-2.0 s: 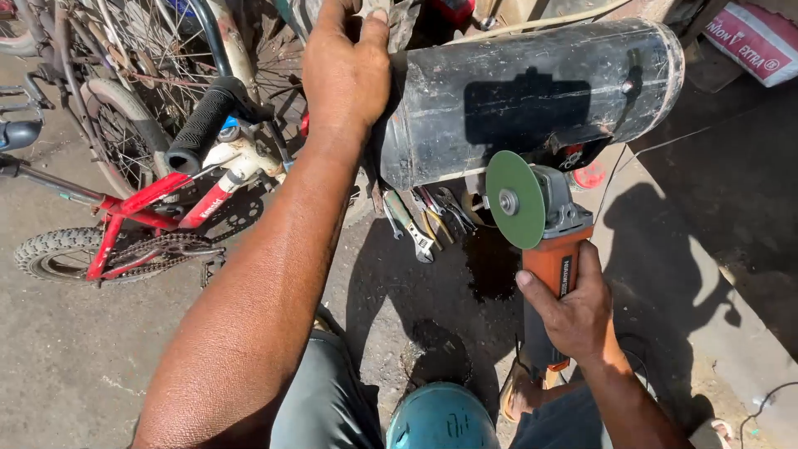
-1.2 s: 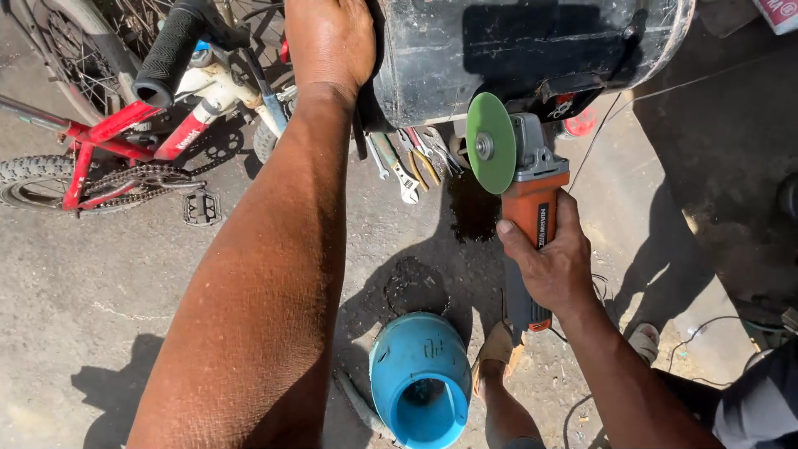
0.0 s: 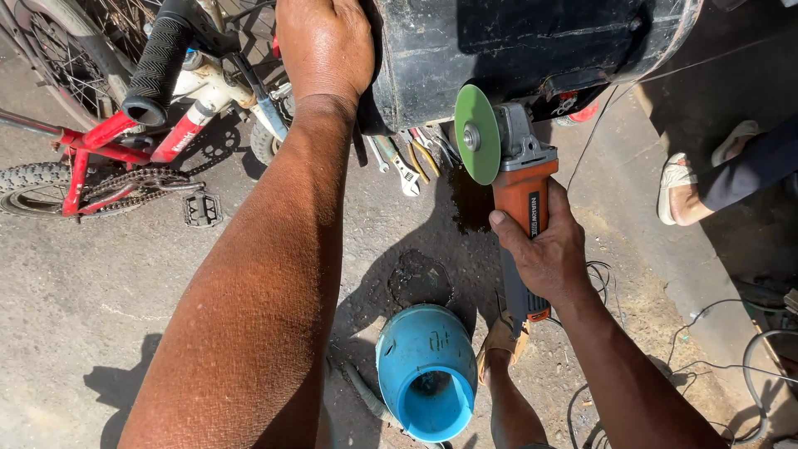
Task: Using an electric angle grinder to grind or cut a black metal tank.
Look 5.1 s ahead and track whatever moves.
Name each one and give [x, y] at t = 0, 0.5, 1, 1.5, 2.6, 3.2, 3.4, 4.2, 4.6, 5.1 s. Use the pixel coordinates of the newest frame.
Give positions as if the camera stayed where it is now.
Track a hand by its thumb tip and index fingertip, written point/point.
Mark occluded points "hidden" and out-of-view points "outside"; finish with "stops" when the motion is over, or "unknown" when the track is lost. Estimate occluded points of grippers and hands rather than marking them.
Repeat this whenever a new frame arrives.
orange angle grinder with green disc: [521, 200] [528, 186] [532, 175] [535, 163] [523, 172] [528, 166] [531, 144] [548, 197] [560, 228] [539, 208]
left hand: outside/[335, 4] outside/[335, 3] outside outside outside outside outside outside outside outside
right hand: [497, 219]/[522, 180] [501, 207]/[527, 171] [506, 196]/[532, 160] [505, 184]/[537, 146] [496, 187]/[529, 165] [500, 184]/[532, 154] [501, 167]/[539, 128] [517, 215]/[565, 184] [525, 241]/[579, 215] [505, 228]/[550, 199]

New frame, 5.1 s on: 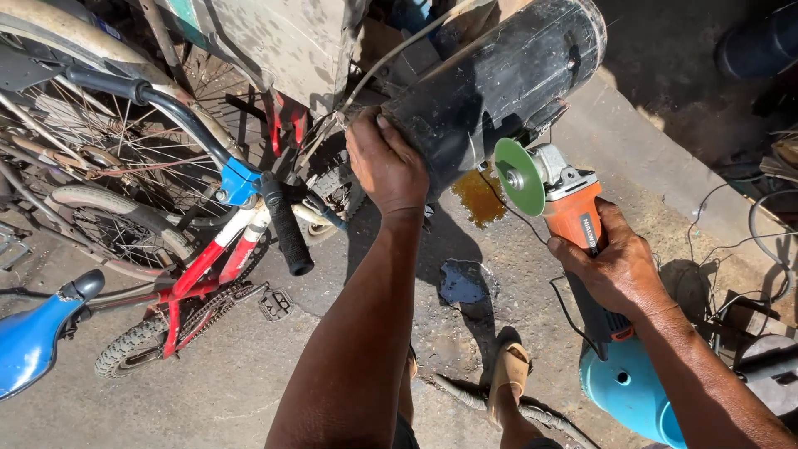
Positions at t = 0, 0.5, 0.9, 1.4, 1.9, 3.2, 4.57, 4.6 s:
orange angle grinder with green disc: [571, 220] [558, 204] [551, 202] [554, 185] [551, 170] [552, 192] [541, 179] [541, 180]
left hand: [381, 123]/[379, 111] [380, 127]/[379, 117] [381, 127]/[378, 118] [379, 127]/[375, 117] [378, 126]/[376, 117] [378, 125]/[377, 118] [378, 122]/[363, 112] [375, 122]/[363, 112]
right hand: [557, 243]/[573, 208] [547, 226]/[552, 193] [542, 221]/[546, 184] [543, 208]/[549, 160] [539, 191]/[544, 156] [543, 212]/[550, 179] [529, 201]/[540, 168] [529, 203]/[540, 169]

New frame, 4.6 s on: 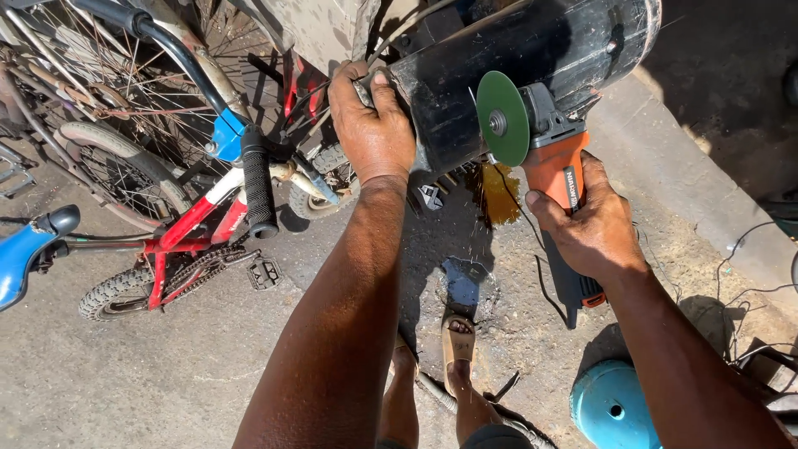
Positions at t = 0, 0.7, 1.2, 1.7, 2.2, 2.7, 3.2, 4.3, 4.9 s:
orange angle grinder with green disc: [554, 176] [559, 196] [556, 179] [557, 209] [557, 165] [557, 192] stops
left hand: [375, 81]/[364, 70] [378, 101]/[378, 83] stops
right hand: [535, 200]/[555, 165] [539, 216]/[572, 179] [538, 200]/[559, 170] [540, 228]/[567, 200] [537, 189]/[555, 162] [538, 211]/[560, 181] stops

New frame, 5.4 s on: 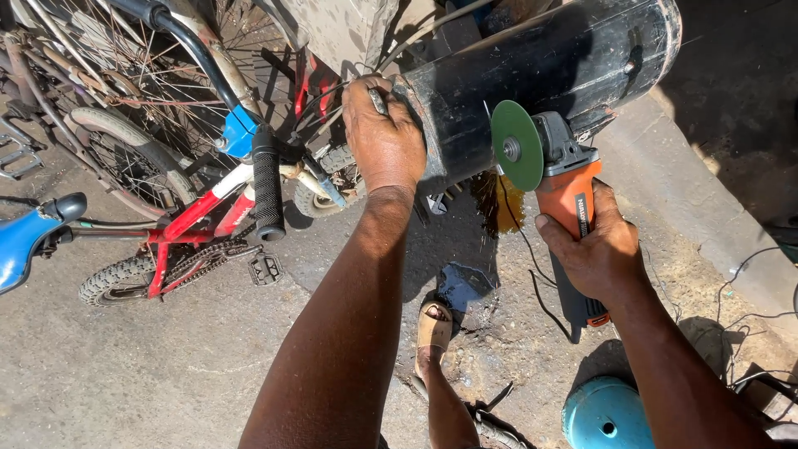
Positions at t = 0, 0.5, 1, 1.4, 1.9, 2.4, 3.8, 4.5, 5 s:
orange angle grinder with green disc: [565, 201] [567, 199] [567, 182] [566, 160] [570, 190] [569, 176] [567, 172] [564, 157] [564, 157]
right hand: [545, 224]/[569, 190] [546, 222]/[572, 190] [548, 207]/[571, 173] [543, 184]/[565, 158] [550, 213]/[575, 181] [549, 202]/[570, 172] [546, 196]/[571, 157] [543, 184]/[567, 149] [542, 184]/[565, 151]

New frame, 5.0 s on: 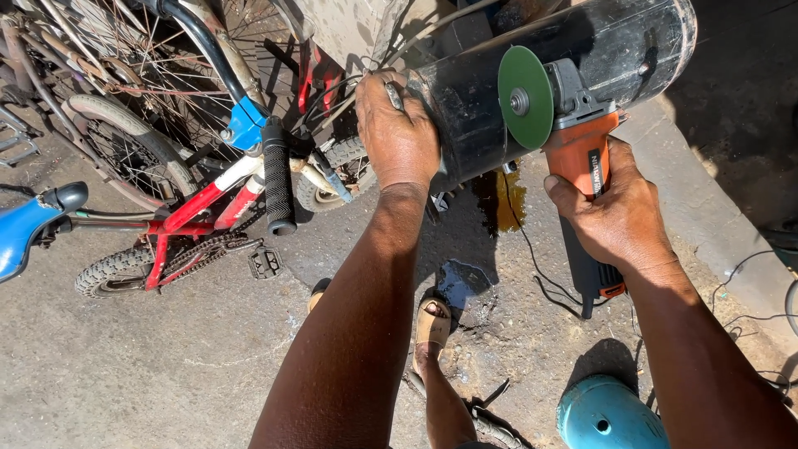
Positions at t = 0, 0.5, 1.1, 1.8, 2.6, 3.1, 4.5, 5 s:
orange angle grinder with green disc: [577, 157] [577, 164] [578, 165] [576, 163] [575, 167] [575, 161] [576, 221] [575, 243]
right hand: [555, 184]/[578, 152] [556, 189]/[580, 153] [557, 191]/[580, 155] [555, 188]/[581, 156] [554, 192]/[578, 159] [554, 187]/[578, 152] [554, 243]/[585, 215] [549, 263]/[583, 237]

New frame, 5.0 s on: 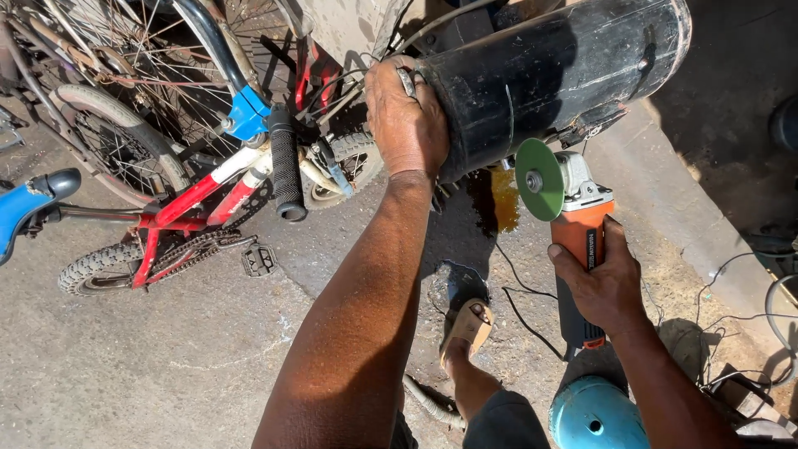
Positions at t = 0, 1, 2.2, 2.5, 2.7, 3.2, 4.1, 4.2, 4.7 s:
orange angle grinder with green disc: [579, 237] [597, 239] [580, 212] [584, 205] [585, 201] [587, 197] [587, 186] stops
left hand: [417, 92]/[411, 71] [643, 350]/[562, 272] [636, 303]/[549, 245] [641, 299]/[553, 240] [640, 297]/[554, 236] [645, 294]/[556, 232] [645, 286]/[555, 224] [644, 290]/[556, 226] [645, 283]/[556, 223]
right hand: [554, 256]/[585, 231] [591, 262]/[583, 237] [574, 228]/[566, 212] [577, 222]/[568, 205] [578, 218]/[570, 202] [578, 212]/[571, 197] [577, 204]/[570, 189] stops

